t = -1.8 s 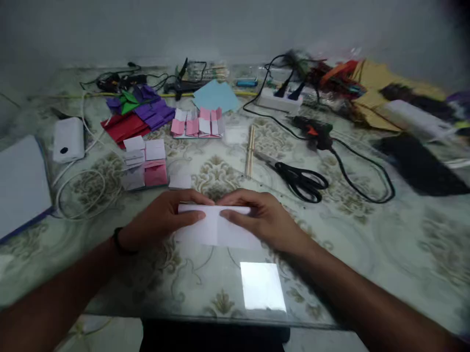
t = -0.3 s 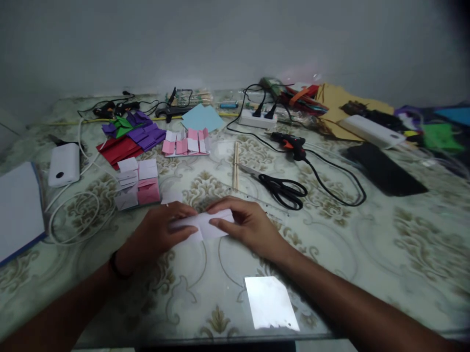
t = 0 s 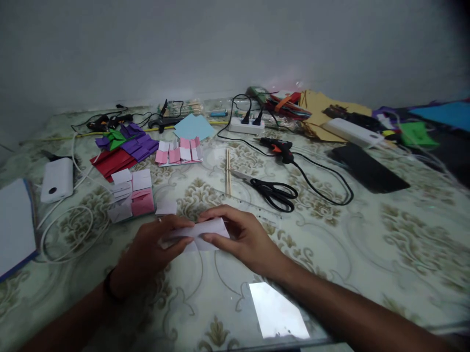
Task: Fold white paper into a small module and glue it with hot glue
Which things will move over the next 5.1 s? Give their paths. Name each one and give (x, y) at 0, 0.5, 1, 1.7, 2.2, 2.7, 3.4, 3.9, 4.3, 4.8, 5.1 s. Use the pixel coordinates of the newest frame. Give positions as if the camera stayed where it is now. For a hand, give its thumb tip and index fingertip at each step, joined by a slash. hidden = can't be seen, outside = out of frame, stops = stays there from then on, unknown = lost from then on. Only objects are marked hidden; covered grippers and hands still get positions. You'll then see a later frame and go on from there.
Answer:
white folded paper sheet: (197, 235) (197, 232) (195, 237) (194, 234) (192, 249) (189, 248) (189, 249) (195, 241) stops
left hand: (189, 238)/(192, 228) (184, 235)/(189, 222) (185, 238)/(190, 226) (187, 236)/(189, 225) (190, 241)/(192, 237) (192, 237)/(192, 243) (192, 235)/(194, 233) stops
right hand: (202, 236)/(200, 219) (207, 238)/(199, 222) (205, 236)/(202, 222) (205, 228)/(203, 218) (222, 249)/(215, 196) (213, 231)/(202, 198) (214, 222)/(199, 204) (204, 237)/(199, 221) (204, 238)/(202, 222) (204, 239)/(204, 226) (204, 239)/(205, 222)

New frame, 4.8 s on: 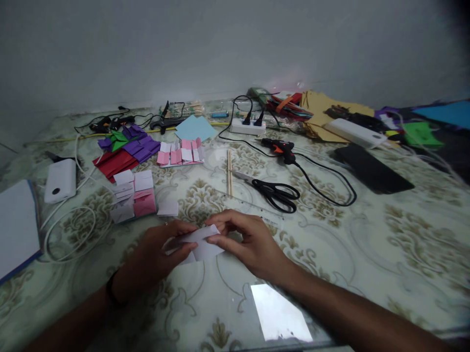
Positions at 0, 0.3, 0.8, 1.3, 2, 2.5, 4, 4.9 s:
white folded paper sheet: (199, 244) (198, 244) (199, 241) (199, 238) (196, 231) (199, 232) (200, 255) (201, 253)
right hand: (206, 239)/(205, 226) (206, 239)/(207, 222) (209, 233)/(211, 222) (214, 225)/(215, 229) (212, 221)/(212, 225) (214, 225)/(215, 230) (212, 244)/(211, 235) (213, 233)/(210, 232)

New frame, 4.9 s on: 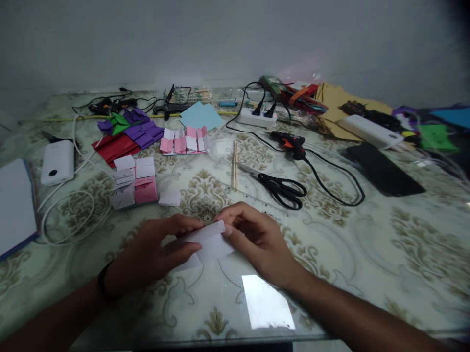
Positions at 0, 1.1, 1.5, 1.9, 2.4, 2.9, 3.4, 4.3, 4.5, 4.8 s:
white folded paper sheet: (203, 244) (192, 223) (188, 221) (185, 219) (188, 219) (184, 228) (191, 246) (195, 248) (196, 250) (199, 251)
left hand: (194, 240)/(204, 228) (183, 223)/(176, 204) (181, 221)/(176, 209) (178, 219)/(174, 208) (185, 223)/(181, 232) (194, 236)/(181, 245) (200, 255)/(195, 269) (202, 253)/(178, 268) unknown
right hand: (219, 225)/(215, 224) (212, 217)/(214, 211) (209, 219)/(212, 211) (206, 222)/(208, 218) (196, 245)/(200, 245) (203, 240)/(198, 238) (217, 229)/(206, 203) (209, 228)/(214, 234) (206, 235)/(214, 242) (206, 243)/(215, 250)

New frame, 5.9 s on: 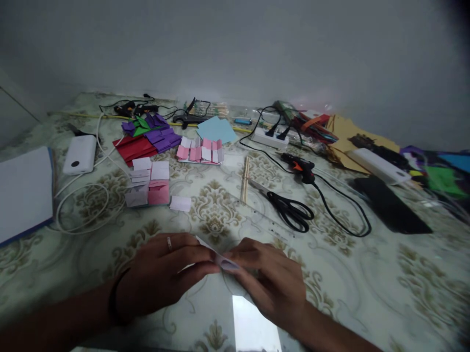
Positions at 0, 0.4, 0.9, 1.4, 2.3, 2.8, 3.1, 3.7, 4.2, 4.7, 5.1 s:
white folded paper sheet: (220, 259) (218, 257) (220, 251) (217, 253) (219, 260) (221, 269) (222, 283) (221, 289) (228, 264) (220, 219) (218, 224)
left hand: (216, 262)/(214, 261) (216, 256)/(213, 262) (212, 252)/(211, 255) (209, 250)/(210, 257) (216, 260)/(216, 268) (217, 270)/(213, 277) (218, 288)/(213, 295) (218, 291)/(211, 306) (212, 266)/(228, 265) (202, 236)/(191, 196) (202, 228)/(182, 190)
right hand: (229, 265)/(226, 264) (231, 266)/(223, 262) (224, 259)/(221, 259) (224, 260)/(219, 257) (227, 270)/(225, 274) (227, 279)/(225, 287) (227, 292)/(228, 302) (225, 296)/(233, 312) (227, 272)/(227, 256) (236, 227)/(236, 226) (236, 228)/(240, 230)

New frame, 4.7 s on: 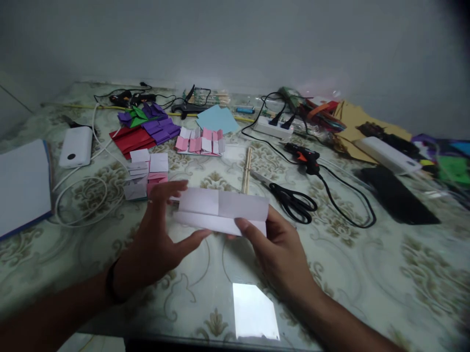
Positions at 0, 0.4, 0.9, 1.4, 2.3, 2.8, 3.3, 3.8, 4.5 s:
white folded paper sheet: (220, 211) (217, 216) (215, 224) (217, 232) (215, 229) (217, 226) (217, 224) (212, 214) (215, 220)
left hand: (202, 228)/(189, 188) (202, 220)/(181, 182) (201, 224)/(199, 216) (214, 237)/(216, 227) (206, 229)/(211, 227) (213, 229)/(215, 236) (213, 230)/(212, 247) (208, 220)/(204, 233) (207, 225)/(212, 224)
right hand: (236, 219)/(237, 217) (237, 220)/(241, 222) (226, 224)/(229, 217) (221, 228)/(216, 224) (216, 229)/(218, 243) (219, 230)/(227, 245) (219, 224)/(223, 248) (240, 205)/(245, 227) (238, 207)/(237, 232)

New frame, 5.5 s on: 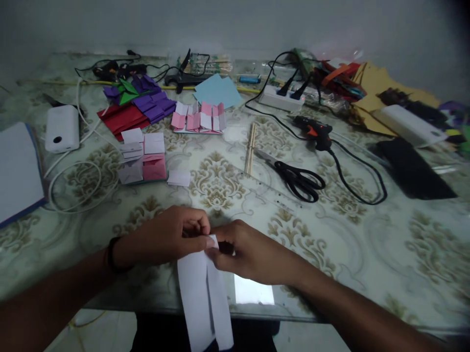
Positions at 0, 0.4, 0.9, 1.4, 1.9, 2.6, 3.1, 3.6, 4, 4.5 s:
white folded paper sheet: (206, 291) (217, 235) (220, 234) (219, 229) (213, 228) (214, 223) (214, 225) stops
left hand: (213, 238)/(206, 242) (201, 211)/(193, 209) (204, 216)/(208, 211) (207, 215)/(211, 207) (204, 211)/(207, 208) (204, 209)/(207, 205) (204, 208)/(209, 208) (205, 218)/(210, 210) (205, 217)/(210, 211) (204, 210)/(210, 206)
right hand: (213, 256)/(223, 264) (215, 216)/(218, 221) (223, 227)/(214, 212) (224, 217)/(214, 205) (217, 222)/(209, 206) (220, 214)/(214, 206) (221, 217)/(216, 210) (217, 218)/(211, 221) (218, 216)/(213, 213) (221, 215)/(215, 208)

